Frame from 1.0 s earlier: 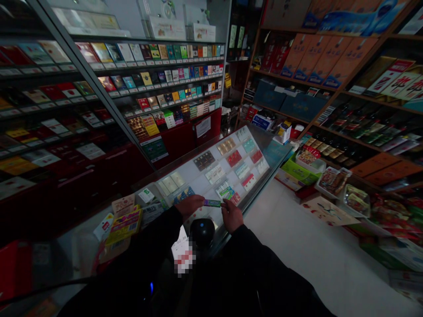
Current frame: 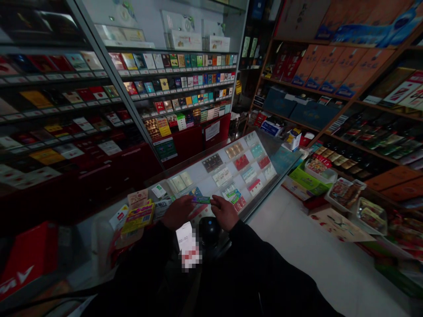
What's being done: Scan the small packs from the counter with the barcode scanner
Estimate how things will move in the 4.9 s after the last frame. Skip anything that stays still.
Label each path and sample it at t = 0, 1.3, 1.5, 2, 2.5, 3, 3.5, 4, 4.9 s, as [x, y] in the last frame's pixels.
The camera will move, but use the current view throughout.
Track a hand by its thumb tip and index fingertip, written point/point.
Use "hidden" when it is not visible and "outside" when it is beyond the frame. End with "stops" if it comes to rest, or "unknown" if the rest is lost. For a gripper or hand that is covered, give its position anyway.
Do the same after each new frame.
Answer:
green gum pack: [231, 195] hidden hidden hidden [238, 192] [229, 193] [217, 193] [211, 199] [211, 204]
right hand: [213, 207]/[210, 195] [202, 203]/[200, 194] [219, 196]/[218, 190] [240, 193]/[240, 187] [240, 194]/[240, 186] [235, 197]/[233, 188] [226, 195]/[223, 189] [221, 201]/[219, 199] [221, 202]/[220, 203]

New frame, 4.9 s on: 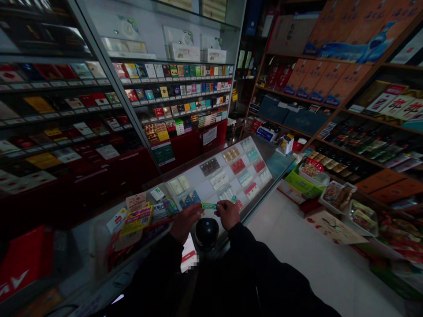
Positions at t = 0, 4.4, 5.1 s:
green and white gum pack: [235, 201] [219, 205] [214, 198]
left hand: [202, 211]/[202, 205] [213, 208]/[214, 202] [208, 201]/[211, 197]
right hand: [218, 204]/[217, 205] [225, 211]/[227, 204] [222, 207]/[220, 200]

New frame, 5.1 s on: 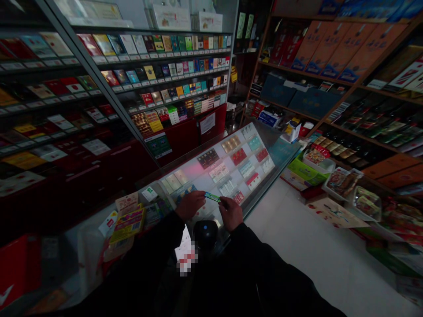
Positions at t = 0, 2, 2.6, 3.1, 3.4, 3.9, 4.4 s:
green and white gum pack: [212, 197] [164, 215] [111, 239] [86, 245] [89, 235] [91, 239] [93, 240]
left hand: [206, 201]/[208, 195] [157, 220]/[158, 210] [105, 246]/[108, 234] [85, 250]/[90, 241] [89, 249]/[92, 241] [108, 247]/[113, 245] [154, 250]/[153, 262]
right hand: [221, 206]/[219, 198] [180, 222]/[173, 220] [127, 248]/[119, 243] [93, 268]/[91, 258] [103, 275]/[98, 270] [154, 267]/[144, 267] [182, 273]/[182, 277]

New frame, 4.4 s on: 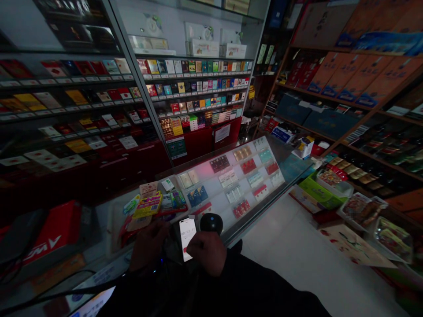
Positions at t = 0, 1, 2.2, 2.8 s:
left hand: [172, 222]/[168, 233] [161, 227]/[159, 233] [138, 205]/[140, 209] [136, 207]/[137, 207]
right hand: [190, 249]/[189, 251] [202, 248]/[199, 250] [152, 217]/[149, 209] [157, 212]/[152, 211]

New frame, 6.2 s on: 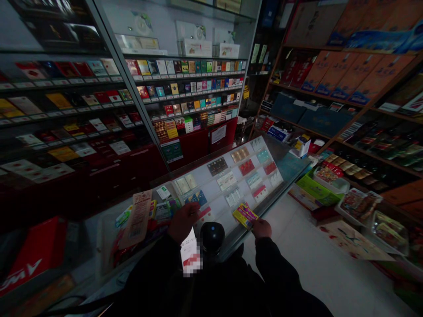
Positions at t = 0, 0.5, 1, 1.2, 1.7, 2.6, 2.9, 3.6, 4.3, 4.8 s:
green and blue gum pack: hidden hidden [177, 211] [171, 210] [170, 207] [195, 201] [210, 207] [215, 214] [234, 214] [239, 225]
left hand: [201, 212]/[200, 206] [197, 217]/[197, 211] [169, 213]/[175, 206] [161, 211]/[169, 204] [167, 209]/[169, 208] [187, 202]/[187, 202] [200, 206]/[203, 205] [208, 209]/[212, 211] [230, 204]/[231, 209] [239, 213]/[237, 218]
right hand: [252, 220]/[251, 221] [246, 212]/[248, 211] [193, 208]/[191, 207] [178, 215]/[178, 217] [170, 218]/[170, 221] [204, 205]/[201, 205] [219, 208]/[216, 206] [227, 215]/[224, 215] [242, 220]/[238, 221] [245, 232]/[242, 234]

